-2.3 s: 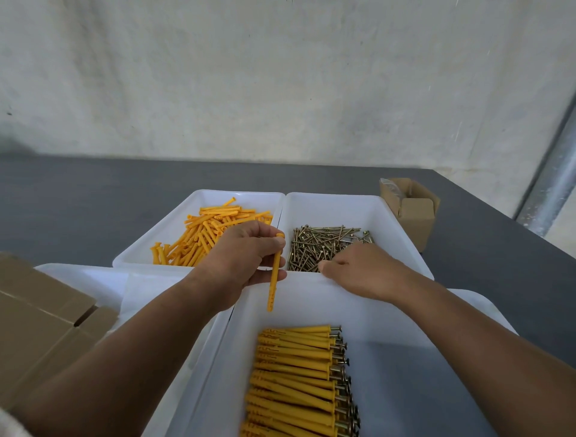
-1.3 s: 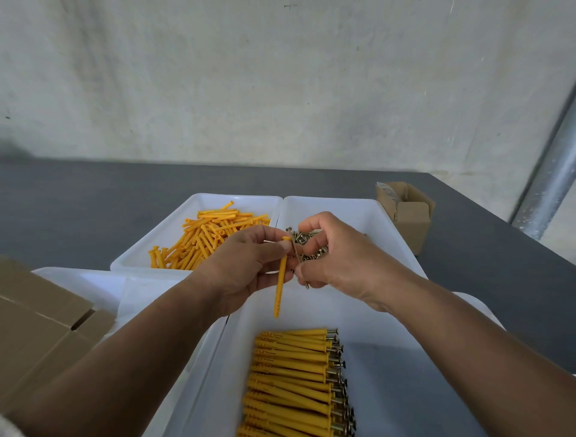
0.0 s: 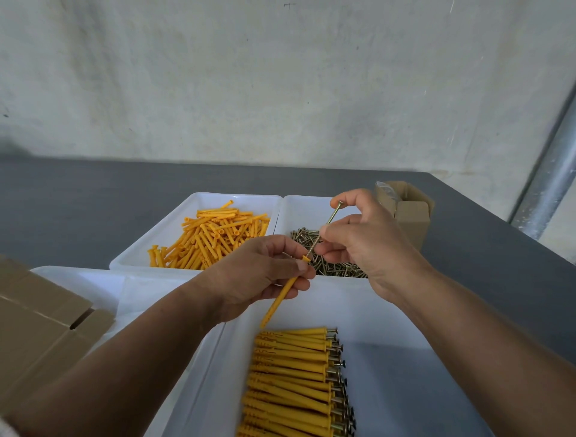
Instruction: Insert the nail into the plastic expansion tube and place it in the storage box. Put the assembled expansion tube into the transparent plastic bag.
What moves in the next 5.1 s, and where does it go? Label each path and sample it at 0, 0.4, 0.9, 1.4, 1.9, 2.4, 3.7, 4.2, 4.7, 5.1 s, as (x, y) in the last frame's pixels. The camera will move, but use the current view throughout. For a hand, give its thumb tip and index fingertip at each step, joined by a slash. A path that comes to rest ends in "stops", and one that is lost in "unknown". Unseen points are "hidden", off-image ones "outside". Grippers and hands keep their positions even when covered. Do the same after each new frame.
yellow plastic expansion tube: (284, 292) (277, 285) (291, 305) (293, 336) (294, 336) (292, 332) hidden hidden hidden hidden
metal nail: (324, 231) (309, 256) hidden hidden hidden hidden hidden hidden hidden hidden
transparent plastic bag: (140, 302) (140, 302) (140, 302) (140, 302) (140, 302) (140, 302) (194, 379) (251, 328) (244, 329) (244, 332)
left hand: (305, 266)/(310, 259) (304, 265)/(309, 260) (308, 295)/(311, 284) (284, 320)/(289, 311) (285, 314)/(300, 310) (200, 285)/(204, 285) (261, 251)/(270, 258) (236, 233)/(221, 224) (251, 272)/(249, 275) (246, 287)/(244, 291)
right hand: (321, 229)/(328, 203) (315, 240)/(307, 250) (314, 306)/(314, 304) (319, 326)/(310, 321) (322, 326)/(318, 326) (318, 326)/(317, 329) (241, 318)/(253, 320) (293, 288)/(284, 286) (305, 239)/(293, 266) (286, 289)/(285, 298)

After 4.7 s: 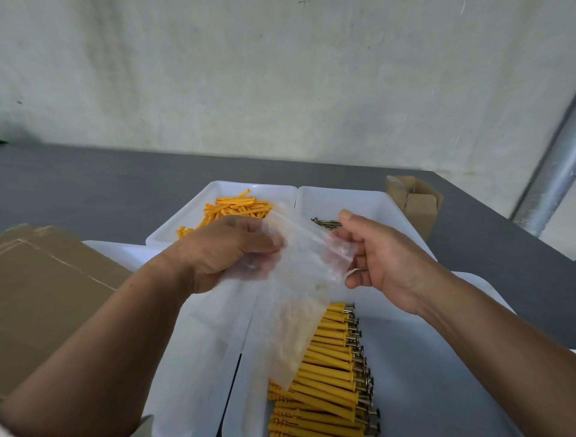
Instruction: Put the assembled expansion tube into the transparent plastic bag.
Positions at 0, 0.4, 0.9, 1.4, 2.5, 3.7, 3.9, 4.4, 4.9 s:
transparent plastic bag: (288, 288) (287, 291) (292, 292) (295, 294) (308, 286) (313, 255) (312, 268) (316, 273) (301, 268)
left hand: (286, 245)/(284, 247) (279, 259)/(280, 261) (313, 236)/(298, 219) (306, 246)/(296, 230) (348, 297)/(318, 212) (346, 317)/(322, 216) (349, 313)/(321, 214) (347, 312)/(325, 237) (324, 298)/(306, 231)
right hand: (334, 218)/(322, 243) (315, 262)/(316, 269) (310, 256)/(304, 267) (311, 258)/(303, 269) (324, 269)/(308, 267) (305, 274)/(303, 287) (310, 268)/(307, 275) (314, 264)/(296, 253) (353, 296)/(344, 295)

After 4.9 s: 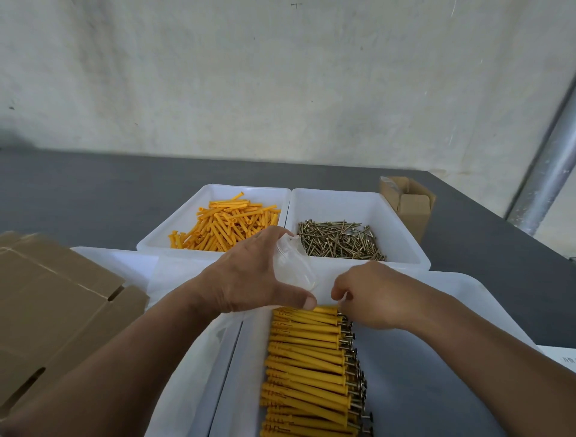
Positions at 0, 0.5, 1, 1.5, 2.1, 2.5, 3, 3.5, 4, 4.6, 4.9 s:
pair of yellow tubes with nails: hidden (308, 311) (306, 312) (308, 310) (331, 232) (292, 269) hidden hidden hidden hidden hidden
left hand: (315, 302)/(297, 234) (311, 298)/(293, 232) (307, 295)/(287, 232) (307, 297)/(287, 232) (306, 293)/(285, 230) (322, 303)/(305, 234) (319, 301)/(308, 244) (311, 283)/(300, 231) (312, 286)/(300, 232) stops
right hand: (345, 299)/(336, 297) (330, 317)/(330, 313) (330, 319)/(327, 314) (316, 303)/(313, 297) (359, 216)/(351, 222) (308, 252)/(303, 253) (294, 248)/(288, 276) (334, 287)/(333, 295) (321, 324)/(321, 316) (325, 332)/(332, 322) (325, 329)/(323, 317)

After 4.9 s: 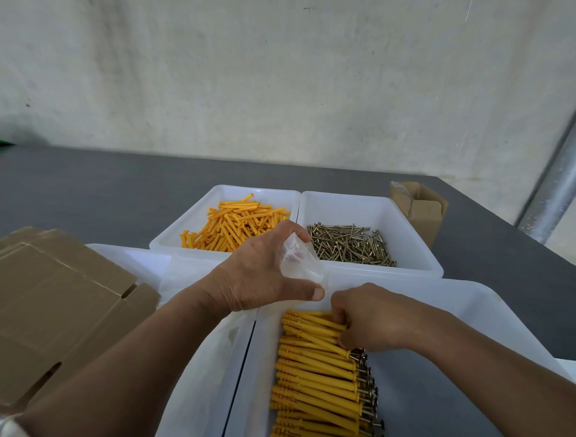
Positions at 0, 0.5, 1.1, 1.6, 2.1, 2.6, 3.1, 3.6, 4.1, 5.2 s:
transparent plastic bag: (298, 268) (298, 268) (296, 268) (301, 273) (296, 268) (295, 274) (292, 286) (287, 285) (287, 285) (283, 283)
pair of yellow tubes with nails: (320, 321) (331, 289) (339, 250) (296, 274) (294, 280) (291, 286) (288, 293) (282, 292) (279, 292) hidden
pair of yellow tubes with nails: hidden hidden hidden hidden hidden (318, 330) (316, 329) (318, 329) (333, 291) (287, 274)
left hand: (325, 292)/(314, 235) (326, 292)/(312, 234) (329, 290)/(310, 232) (330, 299)/(317, 239) (326, 288)/(311, 235) (313, 286)/(317, 252) (300, 276)/(310, 262) (294, 268)/(295, 258) (287, 265)/(288, 256) (288, 246)/(290, 248)
right hand: (336, 333)/(333, 321) (336, 277)/(335, 283) (364, 235)/(353, 238) (307, 264)/(300, 255) (332, 247)/(317, 260) (339, 359)/(352, 346) (336, 352)/(357, 353) (352, 348)/(350, 342) (350, 271)/(349, 277) (313, 258)/(313, 258)

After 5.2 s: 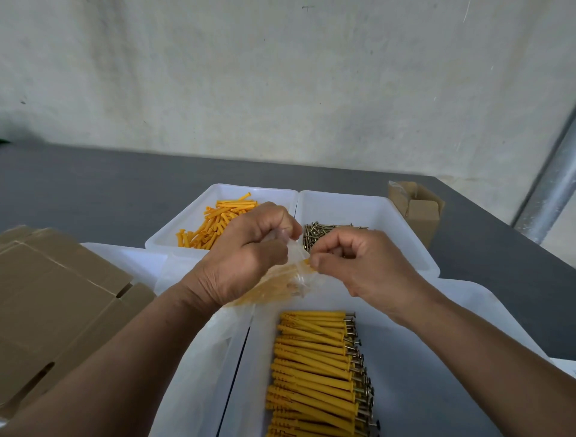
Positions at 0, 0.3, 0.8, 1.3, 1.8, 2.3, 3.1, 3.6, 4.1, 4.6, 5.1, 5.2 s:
transparent plastic bag: (279, 282) (279, 290) (274, 289) (273, 291) stops
pair of yellow tubes with nails: (284, 273) (256, 312) (256, 315) (256, 316) (256, 317) (255, 317) (255, 317) (255, 318) hidden hidden hidden hidden
pair of yellow tubes with nails: hidden hidden hidden (311, 328) (312, 327) (313, 331) (333, 275) (327, 253) (269, 295) (258, 304) hidden hidden
right hand: (310, 257)/(310, 257) (290, 265)/(283, 267) (334, 308)/(334, 315) (332, 342)/(340, 334) (334, 344)/(345, 344) (352, 349)/(353, 348) (349, 238)/(348, 253) (354, 233)/(342, 239) (288, 271)/(274, 268) (335, 266)/(318, 279) (335, 340)/(340, 330) (335, 339)/(339, 329)

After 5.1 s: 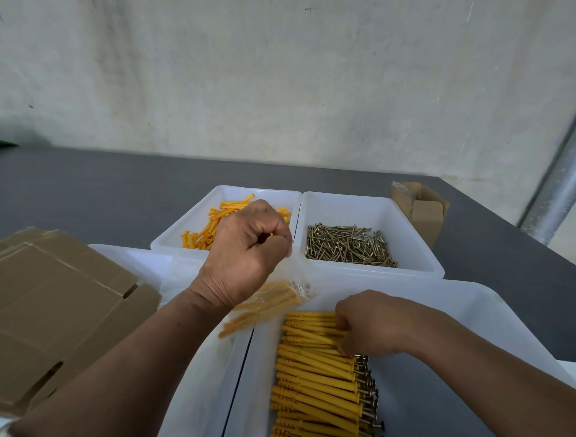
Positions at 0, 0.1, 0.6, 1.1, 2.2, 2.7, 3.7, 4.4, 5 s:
pair of yellow tubes with nails: hidden hidden (316, 324) (318, 326) (321, 326) (320, 331) (292, 268) (268, 294) (268, 296)
right hand: (339, 341)/(343, 331) (338, 340)/(342, 330) (340, 347)/(354, 342) (340, 345)/(353, 342) (343, 348)/(362, 346) (354, 336)/(348, 338) (308, 264)/(308, 264) (329, 246)/(308, 252) (349, 321)/(350, 327)

